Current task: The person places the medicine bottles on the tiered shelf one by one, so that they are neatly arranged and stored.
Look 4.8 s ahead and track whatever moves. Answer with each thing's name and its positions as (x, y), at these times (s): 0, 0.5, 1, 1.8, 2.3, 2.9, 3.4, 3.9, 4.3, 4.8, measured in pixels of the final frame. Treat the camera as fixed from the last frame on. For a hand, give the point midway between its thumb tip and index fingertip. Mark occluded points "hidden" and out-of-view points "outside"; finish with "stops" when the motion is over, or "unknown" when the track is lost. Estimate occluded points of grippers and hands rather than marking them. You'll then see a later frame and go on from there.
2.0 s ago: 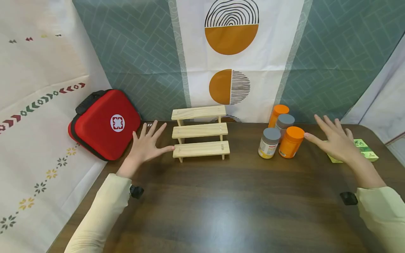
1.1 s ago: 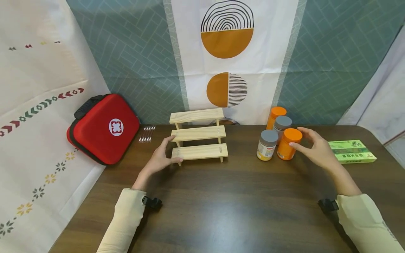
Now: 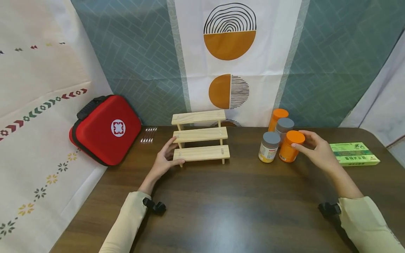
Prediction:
orange medicine bottle: (292, 146) (292, 146) (297, 141) (300, 120) (281, 105) (247, 96) (216, 94) (199, 96) (194, 102) (184, 106)
right hand: (295, 138) (296, 137) (302, 133) (306, 109) (286, 93) (248, 82) (215, 80) (197, 83) (191, 88) (179, 94)

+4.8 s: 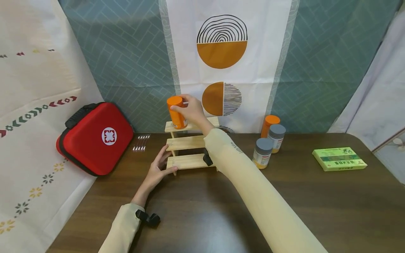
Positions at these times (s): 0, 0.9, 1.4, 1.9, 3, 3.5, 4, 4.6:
right hand: (173, 101) (173, 99) (183, 95) (193, 100) (239, 116) (258, 125) (261, 135) (256, 140)

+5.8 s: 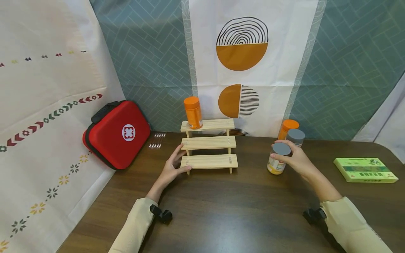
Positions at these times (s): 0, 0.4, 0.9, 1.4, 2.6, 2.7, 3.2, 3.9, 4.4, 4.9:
gray-capped medicine bottle: (278, 159) (278, 159) (273, 153) (259, 136) (224, 111) (223, 110) (219, 112) stops
right hand: (272, 147) (272, 148) (266, 141) (252, 124) (215, 99) (214, 98) (211, 99) (210, 99) (213, 98) (219, 100)

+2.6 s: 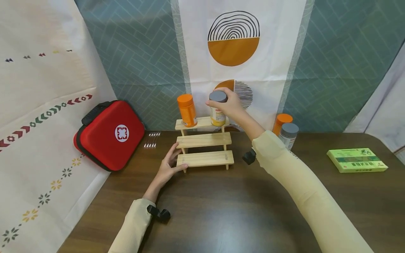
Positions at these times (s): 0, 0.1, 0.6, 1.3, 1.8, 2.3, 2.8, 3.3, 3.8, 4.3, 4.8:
right hand: (209, 96) (207, 95) (204, 96) (204, 96) (206, 95) (212, 97) (222, 104) (233, 111) (247, 114) (264, 117) (289, 117)

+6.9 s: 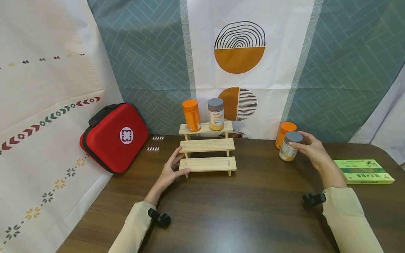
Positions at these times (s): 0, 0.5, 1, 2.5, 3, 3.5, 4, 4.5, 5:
gray-capped medicine bottle: (290, 146) (290, 147) (290, 146) (280, 141) (260, 137) (241, 134) (222, 134) (208, 134) (200, 135)
right hand: (293, 136) (293, 137) (293, 137) (282, 131) (261, 129) (243, 125) (224, 125) (209, 125) (200, 127)

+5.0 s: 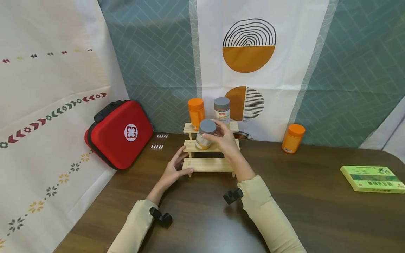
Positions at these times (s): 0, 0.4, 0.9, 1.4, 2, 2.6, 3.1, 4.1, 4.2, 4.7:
right hand: (205, 127) (202, 125) (200, 125) (198, 125) (201, 125) (217, 123) (250, 121) (300, 122) (301, 123) (296, 126)

